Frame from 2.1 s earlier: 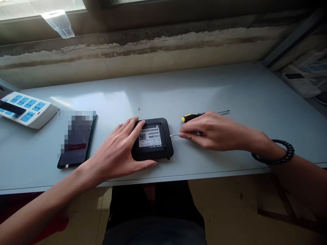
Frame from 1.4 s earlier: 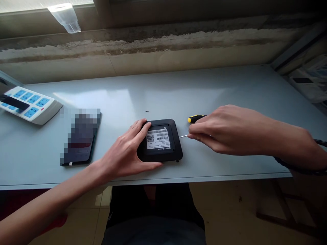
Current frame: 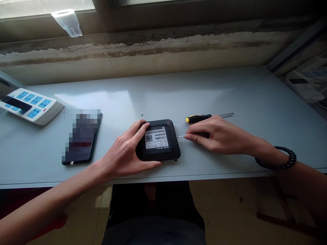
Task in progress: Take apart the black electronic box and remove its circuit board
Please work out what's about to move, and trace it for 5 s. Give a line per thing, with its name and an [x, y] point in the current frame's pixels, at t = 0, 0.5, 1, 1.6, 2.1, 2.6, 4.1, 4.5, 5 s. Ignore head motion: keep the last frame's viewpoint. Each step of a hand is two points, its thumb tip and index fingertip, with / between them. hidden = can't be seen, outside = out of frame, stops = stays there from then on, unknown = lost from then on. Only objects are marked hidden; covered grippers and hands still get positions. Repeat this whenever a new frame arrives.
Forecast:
black box cover with label: [157, 140] [157, 140] [160, 140] [161, 142] [162, 142] [163, 140] [161, 137] stops
flathead screwdriver with clear and red handle: [194, 135] [195, 138] [197, 138] [209, 153] [205, 157] [204, 156] [193, 162] stops
left hand: [158, 160]/[152, 125] [161, 165]/[152, 125] [172, 156]/[167, 127] [174, 157]/[161, 130] [176, 156]/[162, 128] [177, 151]/[159, 129] [154, 165]/[152, 127] [154, 165]/[152, 127] [156, 164]/[151, 128]
right hand: [186, 136]/[198, 142] [189, 137]/[205, 142] [189, 138]/[207, 142] [203, 153]/[221, 160] [198, 157]/[216, 165] [196, 157]/[211, 165] [186, 161]/[202, 171] [185, 163]/[200, 173] [186, 160]/[205, 174]

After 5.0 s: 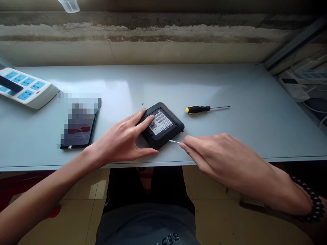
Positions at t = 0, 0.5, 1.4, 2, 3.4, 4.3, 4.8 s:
black electronic box with green circuit board: [160, 129] [160, 128] [161, 128] [161, 130] [159, 131] [150, 133] [151, 127]
black box cover with label: [160, 125] [160, 123] [160, 123] [161, 125] [159, 126] [150, 129] [150, 124]
flathead screwdriver with clear and red handle: [189, 146] [187, 143] [186, 143] [184, 142] [179, 147] [195, 115] [190, 121]
left hand: [155, 150]/[152, 116] [156, 148]/[153, 117] [158, 150]/[151, 116] [158, 152]/[152, 116] [160, 151]/[150, 118] [149, 144]/[163, 120] [158, 138]/[155, 111]
right hand: [185, 145]/[202, 157] [199, 150]/[198, 160] [181, 142]/[193, 151] [177, 142]/[191, 150] [169, 146]/[185, 155] [190, 117]/[188, 119] [190, 125]/[175, 124]

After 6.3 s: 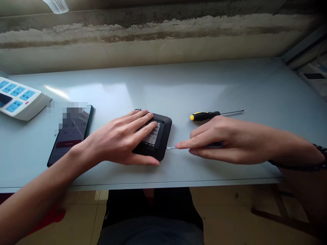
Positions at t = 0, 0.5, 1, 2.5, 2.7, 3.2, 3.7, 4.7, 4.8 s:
black electronic box with green circuit board: [151, 139] [152, 138] [150, 137] [151, 139] [151, 140] [150, 141] [151, 144] [154, 146] [155, 146]
black box cover with label: [151, 135] [151, 134] [150, 132] [150, 136] [151, 136] [150, 138] [150, 141] [154, 143] [154, 143]
flathead screwdriver with clear and red handle: [194, 146] [194, 144] [193, 141] [194, 140] [194, 138] [189, 136] [191, 132] [185, 127] [190, 124]
left hand: [159, 161]/[156, 125] [157, 160]/[159, 125] [155, 158]/[159, 125] [161, 155]/[159, 121] [161, 155]/[158, 123] [161, 154]/[157, 124] [162, 159]/[158, 125] stops
right hand: [193, 151]/[176, 157] [191, 149]/[176, 155] [188, 145]/[183, 153] [188, 144]/[191, 150] [187, 142]/[189, 149] [179, 138]/[194, 146] [183, 135]/[191, 140] [175, 129]/[196, 135] [176, 127]/[190, 135]

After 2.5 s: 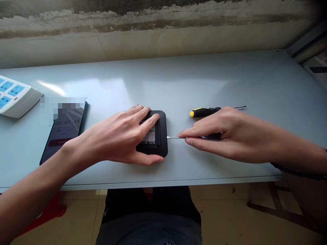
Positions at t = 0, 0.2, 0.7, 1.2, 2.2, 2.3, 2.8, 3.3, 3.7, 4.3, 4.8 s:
black electronic box with green circuit board: [148, 137] [149, 138] [148, 139] [148, 142] [152, 144] [152, 144] [149, 145] [148, 145] [145, 145] [142, 145] [142, 145]
black box cover with label: [148, 133] [148, 134] [147, 136] [148, 138] [151, 141] [152, 141] [148, 141] [147, 141] [144, 140] [133, 121] [84, 83]
flathead screwdriver with clear and red handle: [193, 137] [193, 136] [188, 133] [191, 129] [184, 124] [189, 121] [190, 127] [190, 128] [191, 128] [189, 129] [191, 125]
left hand: [159, 153]/[157, 118] [159, 153]/[156, 119] [159, 153]/[155, 121] [159, 157]/[155, 122] [161, 160]/[159, 122] [160, 159]/[158, 123] [158, 159]/[161, 126] [159, 162]/[165, 119] [156, 163]/[168, 116] [129, 150]/[147, 94] [9, 20]/[98, 44]
right hand: [187, 142]/[190, 148] [186, 140]/[188, 147] [178, 136]/[193, 144] [181, 132]/[190, 138] [174, 126]/[195, 132] [175, 124]/[189, 132] [178, 129]/[185, 137] [177, 132]/[184, 140] [178, 133]/[185, 141] [181, 133]/[196, 143] [182, 130]/[196, 137]

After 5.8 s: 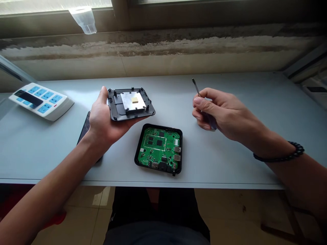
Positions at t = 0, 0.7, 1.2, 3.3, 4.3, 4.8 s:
black box cover with label: [131, 103] [128, 99] [135, 103] [175, 94] [175, 95] [175, 98]
flathead screwdriver with clear and red handle: [203, 103] [203, 106] [182, 103] [206, 90] [207, 88] [201, 91]
left hand: [104, 85]/[134, 89] [107, 83]/[128, 85] [115, 85]/[131, 87] [132, 111]/[133, 116] [126, 110]/[126, 114] unknown
right hand: [190, 101]/[198, 110] [190, 105]/[198, 115] [164, 107]/[170, 116] [190, 94]/[204, 100] [190, 94]/[204, 99] [188, 99]/[197, 102]

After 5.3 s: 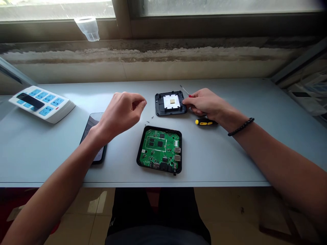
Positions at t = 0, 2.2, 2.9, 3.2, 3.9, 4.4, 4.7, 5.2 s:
flathead screwdriver with clear and red handle: [191, 97] [195, 102] [197, 107] stops
right hand: [180, 105]/[189, 106] [192, 101]/[198, 107] [193, 95]/[200, 109] [201, 88]/[202, 100] [181, 141]/[185, 145] [179, 146]/[185, 149] [177, 149]/[189, 151] [184, 147]/[195, 150]

